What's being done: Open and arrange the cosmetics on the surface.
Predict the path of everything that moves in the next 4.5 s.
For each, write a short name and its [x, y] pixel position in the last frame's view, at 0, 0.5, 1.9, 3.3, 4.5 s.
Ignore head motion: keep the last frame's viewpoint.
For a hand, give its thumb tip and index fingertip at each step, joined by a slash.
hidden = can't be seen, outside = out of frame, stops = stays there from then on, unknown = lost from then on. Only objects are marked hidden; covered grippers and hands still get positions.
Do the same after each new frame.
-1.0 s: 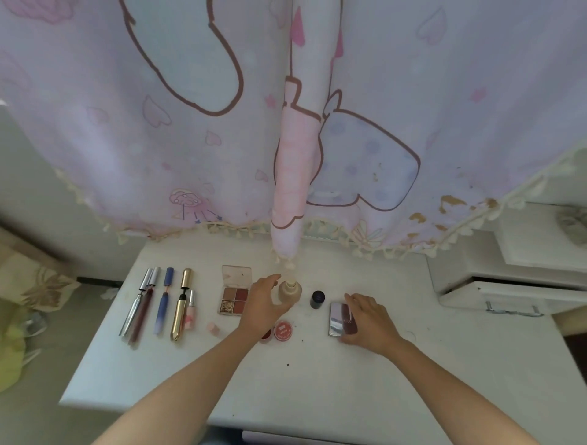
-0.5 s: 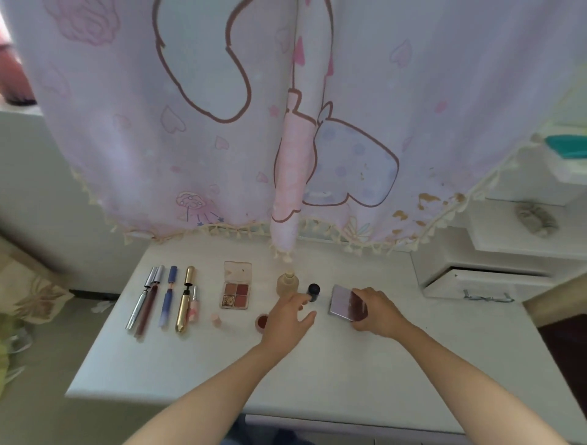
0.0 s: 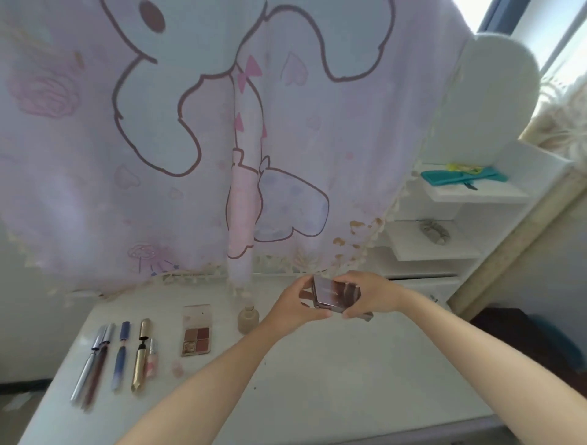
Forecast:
mirrored powder compact: [334, 295] [324, 285] [328, 286] [319, 321] [317, 342]
left hand: [334, 314]/[325, 279] [322, 306]/[312, 268] [304, 282]/[307, 279] [298, 296]/[304, 289] [295, 323]/[295, 320]
right hand: [341, 316]/[331, 290] [330, 308]/[320, 274] [341, 299]/[328, 257] [322, 310]/[307, 302] [322, 309]/[319, 311]

